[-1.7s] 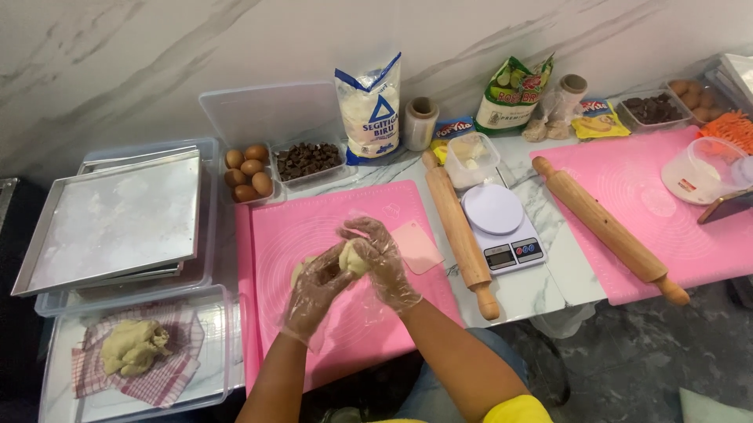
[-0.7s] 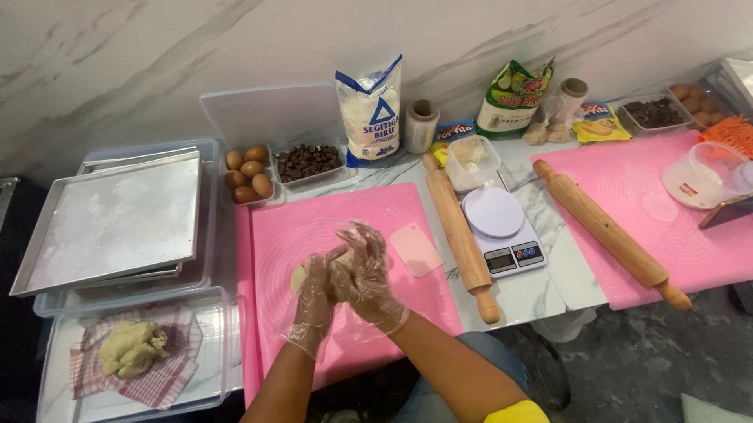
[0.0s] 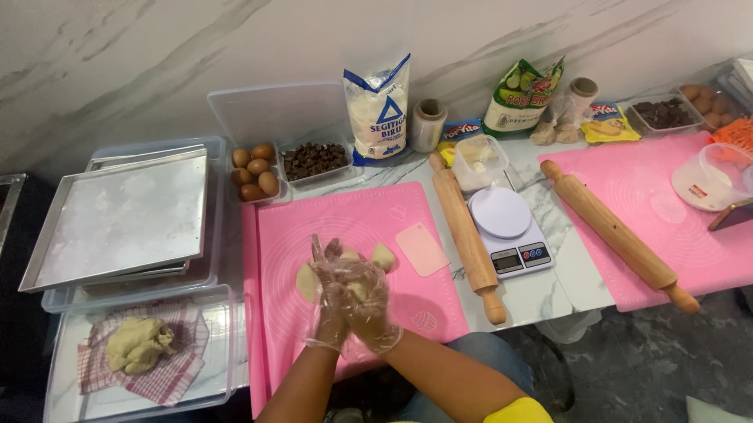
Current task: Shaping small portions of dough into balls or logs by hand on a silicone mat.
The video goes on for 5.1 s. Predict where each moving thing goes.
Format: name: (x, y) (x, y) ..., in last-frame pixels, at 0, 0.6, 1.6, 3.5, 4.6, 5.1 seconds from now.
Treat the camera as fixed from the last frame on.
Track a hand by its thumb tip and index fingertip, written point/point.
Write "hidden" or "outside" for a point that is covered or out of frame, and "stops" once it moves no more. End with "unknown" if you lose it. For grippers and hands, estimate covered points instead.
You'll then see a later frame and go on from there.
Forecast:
small pale dough ball: (353, 289) (321, 266) (318, 275) (320, 283) (326, 280) (377, 244)
left hand: (339, 267)/(337, 234) (298, 250)/(305, 222) (286, 254)/(310, 227) (253, 254)/(272, 225) (313, 271)/(272, 232) (360, 252)/(353, 240)
right hand: (312, 276)/(327, 269) (324, 269)/(341, 233) (325, 261)/(327, 238) (301, 309)/(318, 253) (309, 282)/(316, 249) (411, 228)/(401, 199)

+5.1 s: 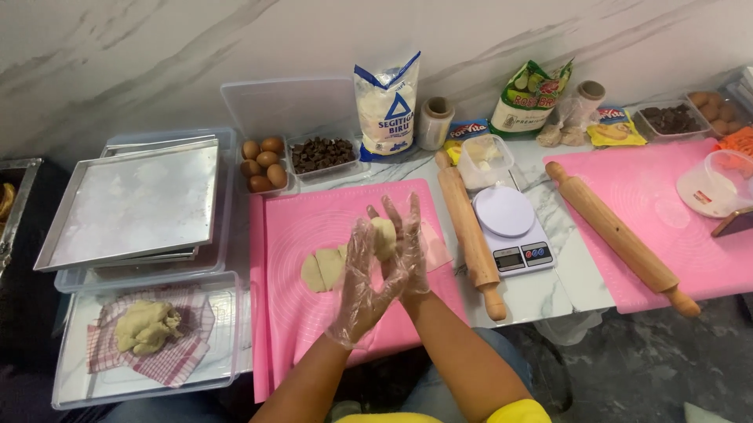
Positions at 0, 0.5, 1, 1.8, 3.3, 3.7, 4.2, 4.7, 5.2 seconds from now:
small pale dough ball: (384, 237) (404, 231) (423, 218) (419, 217) (429, 218) (440, 202) (452, 203) (443, 213) (439, 224)
left hand: (366, 244)/(360, 232) (405, 262)/(399, 275) (423, 282)/(416, 262) (409, 272)/(405, 260) (342, 264)/(334, 242) (346, 272)/(338, 252) stops
right hand: (417, 221)/(408, 194) (414, 213)/(420, 208) (441, 207)/(443, 190) (450, 218)/(432, 193) (421, 206)/(432, 201) (465, 189)/(448, 178) (479, 186)/(458, 204) (458, 191)/(446, 192) (468, 189)/(446, 208)

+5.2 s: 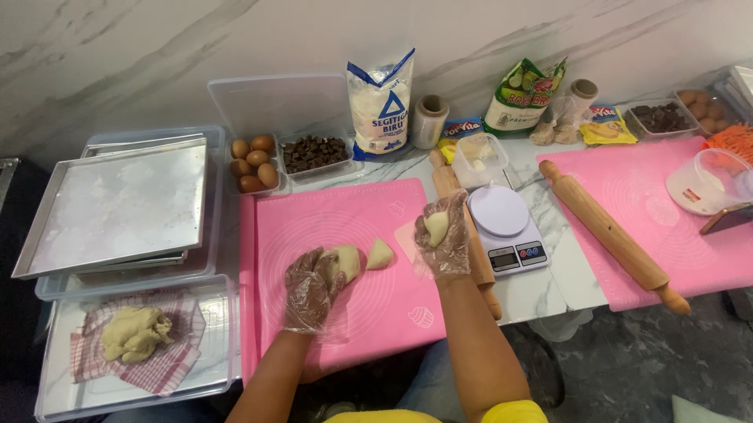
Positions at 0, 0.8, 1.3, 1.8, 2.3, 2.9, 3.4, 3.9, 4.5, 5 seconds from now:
small pale dough ball: (437, 227) (441, 210) (397, 225) (414, 236) (413, 238) (401, 248) (367, 262) (322, 254) (383, 250) (389, 251)
left hand: (341, 274)/(334, 254) (341, 274)/(334, 254) (412, 282)/(407, 264) (391, 288)/(374, 311) (410, 327)/(416, 308) (395, 282)/(382, 261) (387, 275)/(365, 238) (323, 255)/(309, 235) (328, 255)/(356, 235) (335, 260)/(351, 241)
right hand: (466, 191)/(444, 211) (465, 194)/(445, 193) (439, 209)/(404, 195) (449, 211)/(422, 181) (452, 213)/(429, 184) (434, 214)/(400, 188) (403, 220)/(355, 205) (412, 223)/(399, 191) (371, 240)/(367, 236) (402, 224)/(384, 258)

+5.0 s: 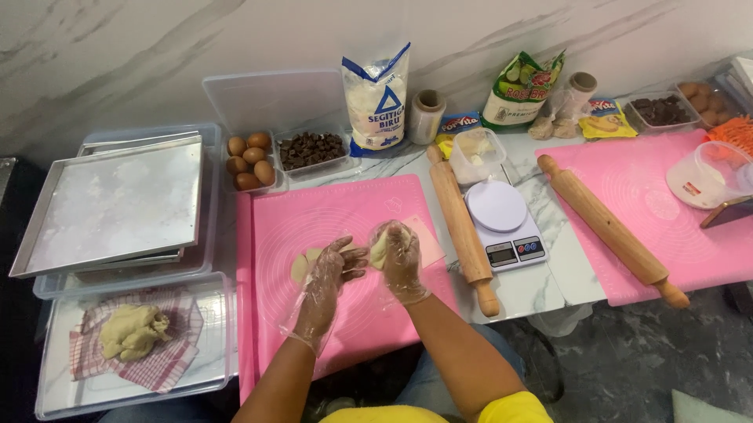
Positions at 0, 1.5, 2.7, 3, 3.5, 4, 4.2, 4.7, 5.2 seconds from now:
small pale dough ball: (384, 246) (386, 245) (379, 254) (348, 243) (349, 251) (396, 247) (393, 221) (337, 260) (351, 269)
left hand: (330, 255)/(346, 236) (341, 259)/(347, 236) (344, 250)/(367, 240) (331, 255)/(325, 232) (353, 262)/(330, 228) (346, 266)/(359, 238) (316, 256)/(318, 225) (303, 251)/(326, 228) (331, 250)/(352, 238)
right hand: (397, 218)/(379, 252) (378, 226)/(375, 239) (395, 222)/(386, 240) (365, 237)/(389, 187) (362, 246)/(347, 220) (417, 210)/(393, 237) (419, 202)/(387, 205) (332, 262)/(330, 224) (345, 285)/(344, 255)

